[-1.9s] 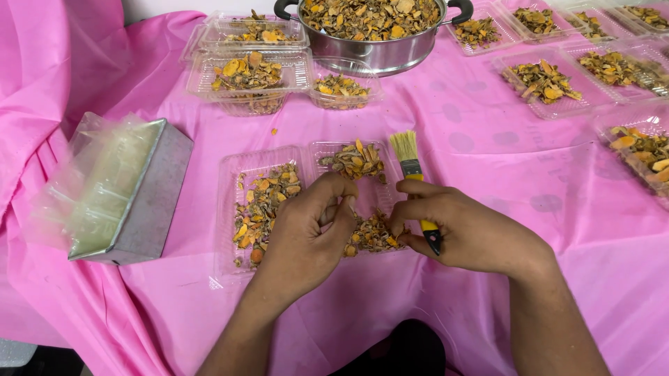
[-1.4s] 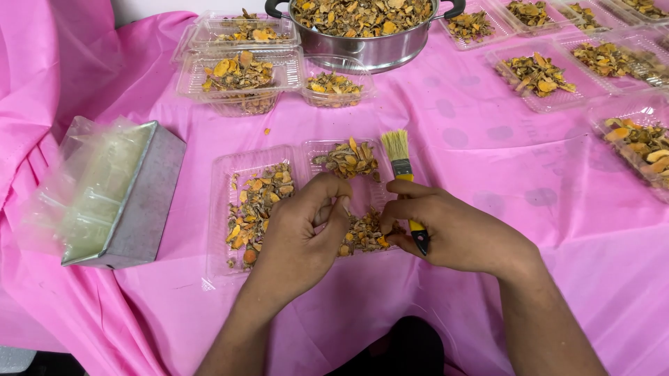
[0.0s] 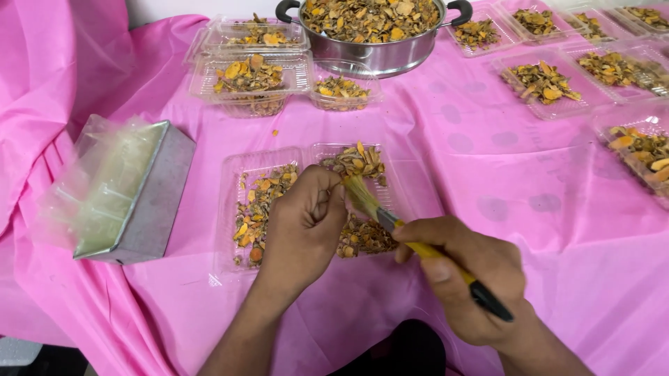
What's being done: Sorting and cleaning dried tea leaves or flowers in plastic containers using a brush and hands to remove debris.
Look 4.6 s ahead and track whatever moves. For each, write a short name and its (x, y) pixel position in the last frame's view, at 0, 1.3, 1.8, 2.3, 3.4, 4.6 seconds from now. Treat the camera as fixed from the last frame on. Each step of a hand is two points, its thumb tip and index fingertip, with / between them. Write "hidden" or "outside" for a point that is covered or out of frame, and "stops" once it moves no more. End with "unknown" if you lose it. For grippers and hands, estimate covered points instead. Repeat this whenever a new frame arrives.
yellow-handled paintbrush: (414, 241) (398, 186) (403, 200) (457, 217) (367, 119) (383, 184)
dried orange slice: (344, 183) (371, 207) (366, 214) (343, 193) hidden hidden
left hand: (340, 190)/(339, 211) (361, 212)/(357, 226) (367, 221)/(365, 232) (333, 205)/(319, 219) (322, 189)/(334, 181) (362, 211)/(366, 224)
right hand: (438, 262)/(402, 232) (388, 212)/(378, 197) (386, 216)/(380, 203) (462, 228)/(446, 203) (351, 128)/(346, 132) (365, 241)/(355, 242)

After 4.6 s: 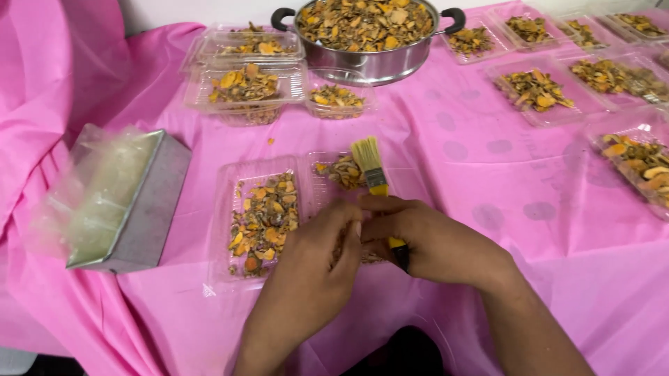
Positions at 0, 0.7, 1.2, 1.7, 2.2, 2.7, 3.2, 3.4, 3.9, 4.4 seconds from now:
yellow-handled paintbrush: (380, 196) (367, 205) (385, 206) (396, 208) (418, 211) (442, 224) (413, 280) (418, 275) (391, 219) (405, 223)
dried orange slice: hidden hidden hidden (356, 234) (368, 238) (348, 218) (335, 213) (334, 224) (361, 231) (370, 243)
left hand: (358, 225)/(362, 238) (348, 271)/(343, 259) (355, 251)/(346, 258) (351, 245)/(349, 250) (361, 243)/(371, 248) (346, 239)/(340, 244) (337, 230)/(337, 234) (334, 225)/(334, 234) (360, 239)/(358, 251) (368, 248)/(377, 246)
right hand: (361, 254)/(352, 255) (353, 256)/(351, 260) (360, 244)/(354, 239) (365, 238)/(357, 230) (384, 239)/(376, 229) (463, 234)/(425, 199) (417, 288)/(387, 263) (433, 290)/(400, 251) (366, 245)/(367, 225) (383, 244)/(378, 231)

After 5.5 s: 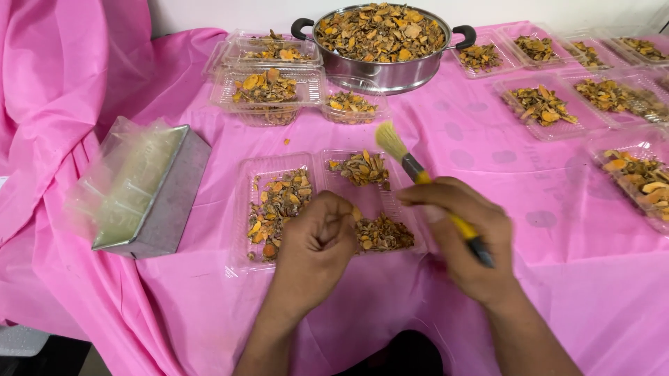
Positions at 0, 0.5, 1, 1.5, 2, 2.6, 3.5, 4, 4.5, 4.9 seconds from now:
yellow-handled paintbrush: (432, 189) (388, 136) (430, 165) (384, 199) (432, 198) (416, 188) (425, 191) (421, 194) (422, 192) (414, 205)
left hand: (352, 223)/(355, 228) (344, 218)/(340, 227) (340, 227)/(339, 232) (340, 226)/(335, 237) (337, 228)/(334, 236) (338, 227)/(333, 236) (336, 226)/(331, 236) (337, 226)/(332, 235) (368, 229)/(364, 234) (376, 225)/(379, 225)
right hand: (432, 207)/(404, 195) (366, 156)/(366, 152) (443, 194)/(384, 183) (368, 244)/(361, 248) (416, 242)/(410, 243) (397, 228)/(384, 224) (404, 226)/(386, 226) (396, 231)/(390, 235) (391, 215)/(381, 210) (380, 217)/(376, 216)

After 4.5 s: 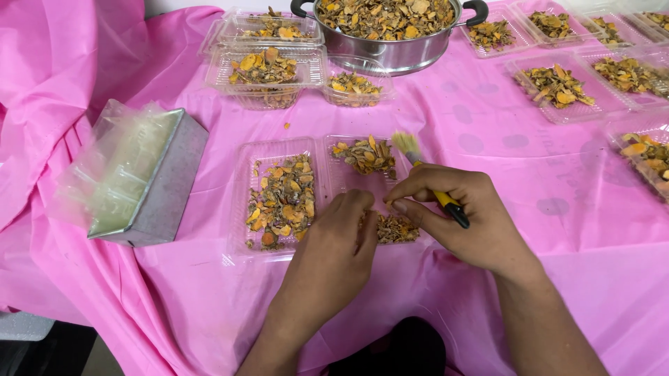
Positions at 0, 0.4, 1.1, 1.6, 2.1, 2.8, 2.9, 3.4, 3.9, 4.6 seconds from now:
yellow-handled paintbrush: (431, 180) (422, 193) (483, 234) (452, 275) (431, 259) (426, 198) (427, 204) (429, 204) (492, 247) (398, 199)
dried orange slice: hidden (380, 203) (362, 203) (360, 210) (354, 197) (389, 215) (390, 219) (394, 226) (359, 201) (371, 204)
left hand: (373, 218)/(369, 223) (381, 214)/(385, 214) (364, 209)/(359, 220) (359, 206)/(358, 216) (352, 202)/(351, 215) (374, 223)/(377, 206) (385, 228)/(393, 209) (391, 233)/(398, 235) (361, 216)/(356, 220) (370, 223)/(368, 223)
right hand: (398, 204)/(386, 199) (386, 206)/(382, 205) (511, 253)/(482, 206) (447, 265)/(413, 257) (424, 266)/(399, 237) (405, 219)/(397, 212) (405, 222)/(399, 213) (402, 223)/(401, 214) (491, 248)/(487, 219) (376, 215)/(368, 210)

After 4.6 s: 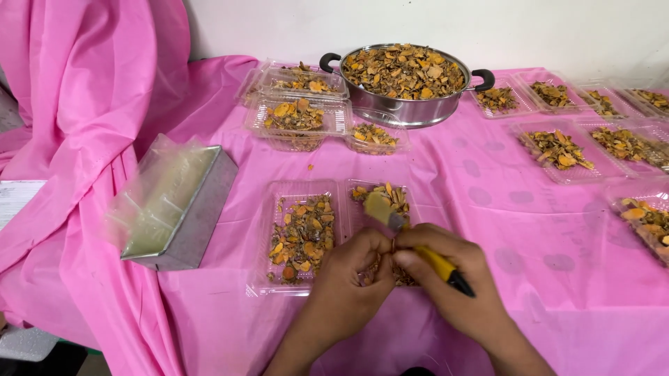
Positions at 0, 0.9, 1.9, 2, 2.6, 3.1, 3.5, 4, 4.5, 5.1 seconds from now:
yellow-handled paintbrush: (419, 243) (408, 221) (409, 240) (402, 246) (442, 223) (439, 253) (466, 289) (419, 261) (441, 249) (434, 254)
dried orange slice: hidden hidden hidden hidden (408, 246) (398, 254) (376, 241) (386, 248) (400, 253) (399, 253)
left hand: (390, 263)/(389, 264) (353, 255)/(356, 259) (357, 253)/(354, 263) (355, 255)/(354, 263) (383, 259)/(386, 258) (390, 261)/(387, 273) (372, 244)/(374, 259) (386, 254)/(385, 264) (391, 257)/(393, 262) (396, 259)/(391, 272)
right hand: (399, 257)/(391, 252) (423, 252)/(370, 239) (391, 265)/(388, 272) (390, 276)/(397, 282) (410, 246)/(413, 245) (425, 256)/(403, 248) (459, 281)/(439, 267) (402, 271)/(397, 252) (413, 257)/(411, 247) (405, 256)/(408, 256)

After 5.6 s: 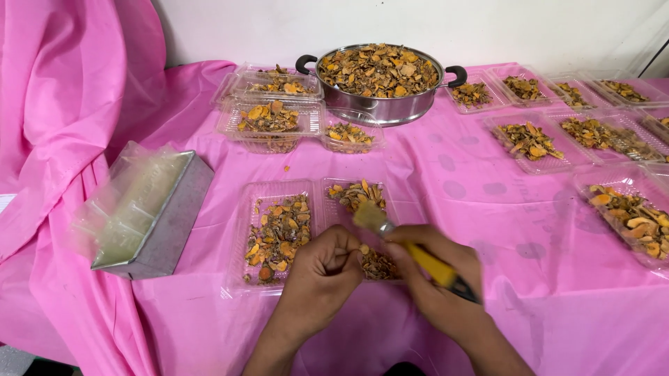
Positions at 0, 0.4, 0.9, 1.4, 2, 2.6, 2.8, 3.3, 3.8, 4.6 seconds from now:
yellow-handled paintbrush: (415, 254) (433, 282) (361, 229) (369, 164) (390, 218) (374, 238) (381, 239) (381, 235) (392, 228) (395, 230)
dried orange slice: (364, 250) (349, 238) (336, 233) hidden hidden hidden hidden hidden hidden hidden
left hand: (360, 259)/(351, 268) (344, 249)/(339, 259) (339, 244)/(337, 250) (322, 247)/(319, 255) (337, 256)/(335, 263) (341, 254)/(334, 263) (334, 257)/(331, 265) (332, 256)/(328, 265) (328, 257)/(325, 267) (334, 254)/(329, 269)
right hand: (392, 248)/(388, 239) (419, 280)/(406, 252) (339, 236)/(334, 227) (353, 166)/(341, 160) (376, 260)/(357, 241) (390, 274)/(345, 253) (398, 276)/(358, 268) (383, 271)/(356, 267) (374, 272)/(360, 253) (395, 270)/(374, 261)

